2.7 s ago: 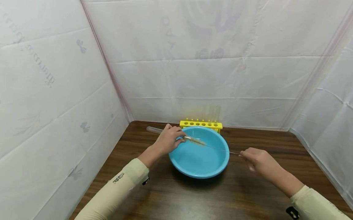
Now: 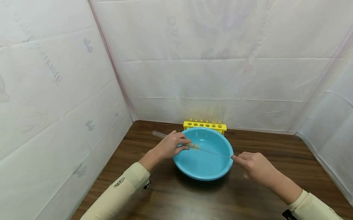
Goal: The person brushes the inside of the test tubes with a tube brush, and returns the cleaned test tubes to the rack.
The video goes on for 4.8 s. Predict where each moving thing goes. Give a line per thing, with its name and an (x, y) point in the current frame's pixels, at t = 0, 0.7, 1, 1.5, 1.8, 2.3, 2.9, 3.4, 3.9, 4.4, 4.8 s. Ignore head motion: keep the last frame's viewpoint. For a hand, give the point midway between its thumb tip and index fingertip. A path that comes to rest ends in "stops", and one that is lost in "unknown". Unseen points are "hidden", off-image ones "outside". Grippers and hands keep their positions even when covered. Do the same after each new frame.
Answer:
clear glass test tube: (173, 140) (175, 137) (176, 136) (178, 142) (179, 142) (182, 139) (183, 141) (185, 142) (187, 142) (186, 147) (185, 147)
wire-handled test tube brush: (207, 151) (204, 150) (201, 149) (201, 153) (201, 150) (197, 146) (194, 146) (193, 146) (193, 145) (194, 149) (193, 149)
left hand: (186, 148) (190, 146) (190, 146) (191, 152) (194, 151) (196, 147) (199, 150) (201, 151) (203, 151) (203, 156) (202, 156)
right hand: (233, 161) (225, 164) (221, 165) (224, 166) (224, 160) (219, 162) (217, 159) (213, 160) (213, 159) (218, 159) (217, 160)

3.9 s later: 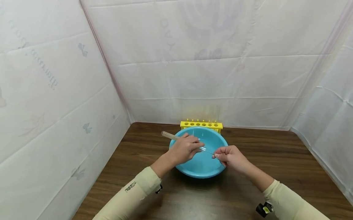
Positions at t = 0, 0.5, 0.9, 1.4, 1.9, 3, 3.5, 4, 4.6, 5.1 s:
clear glass test tube: (183, 141) (183, 146) (182, 146) (181, 142) (180, 143) (179, 140) (178, 141) (177, 145) (175, 139) (174, 142)
wire-handled test tube brush: (189, 144) (190, 148) (190, 148) (189, 145) (190, 146) (192, 146) (195, 147) (198, 151) stops
left hand: (199, 149) (199, 155) (199, 154) (197, 151) (196, 152) (193, 150) (193, 150) (192, 152) (189, 146) (188, 149)
right hand: (209, 157) (213, 156) (212, 157) (212, 160) (212, 160) (216, 162) (218, 161) (224, 161) (219, 163) (219, 164)

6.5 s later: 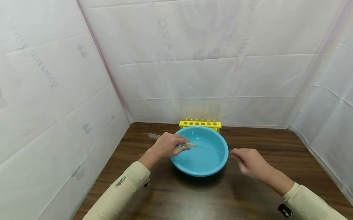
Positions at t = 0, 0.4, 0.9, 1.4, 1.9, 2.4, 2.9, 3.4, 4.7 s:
clear glass test tube: (171, 141) (171, 142) (168, 136) (164, 141) (163, 145) (162, 137) (160, 140) (161, 135) (165, 132)
left hand: (184, 146) (185, 148) (180, 141) (178, 144) (178, 149) (175, 144) (174, 145) (175, 141) (178, 139)
right hand: (227, 158) (233, 156) (229, 161) (231, 158) (237, 154) (232, 160) (232, 156) (225, 165) (223, 163)

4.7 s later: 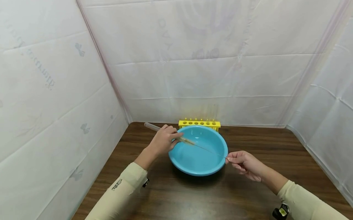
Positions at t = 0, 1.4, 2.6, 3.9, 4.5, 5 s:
clear glass test tube: (164, 132) (168, 135) (177, 143) (176, 144) (176, 150) (175, 149)
wire-handled test tube brush: (201, 148) (193, 145) (186, 146) (182, 145) (184, 152) (184, 151)
left hand: (178, 138) (184, 138) (193, 150) (194, 146) (194, 153) (192, 154)
right hand: (222, 162) (214, 158) (207, 155) (203, 155) (208, 160) (207, 161)

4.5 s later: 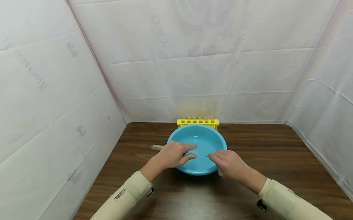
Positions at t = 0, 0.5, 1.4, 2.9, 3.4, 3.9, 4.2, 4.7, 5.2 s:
clear glass test tube: (174, 150) (173, 149) (169, 145) (165, 140) (166, 146) (166, 147) (164, 143) (160, 140) (163, 148)
wire-handled test tube brush: (182, 152) (182, 151) (185, 149) (196, 147) (201, 152) (204, 152) (205, 149) stops
left hand: (193, 152) (191, 153) (186, 151) (181, 143) (183, 149) (182, 151) (179, 146) (176, 141) (180, 153)
right hand: (207, 159) (206, 160) (209, 161) (219, 159) (229, 157) (232, 156) (230, 154) (232, 157) (235, 153)

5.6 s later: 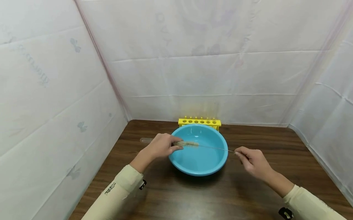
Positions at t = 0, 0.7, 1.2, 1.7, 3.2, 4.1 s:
clear glass test tube: (162, 142) (163, 142) (163, 140) (166, 133) (174, 139) (175, 143)
wire-handled test tube brush: (206, 147) (204, 148) (200, 148) (198, 148) (186, 145) (183, 146)
left hand: (178, 146) (180, 147) (179, 144) (181, 138) (190, 143) (192, 151)
right hand: (230, 155) (228, 157) (224, 158) (220, 165) (208, 162) (208, 159)

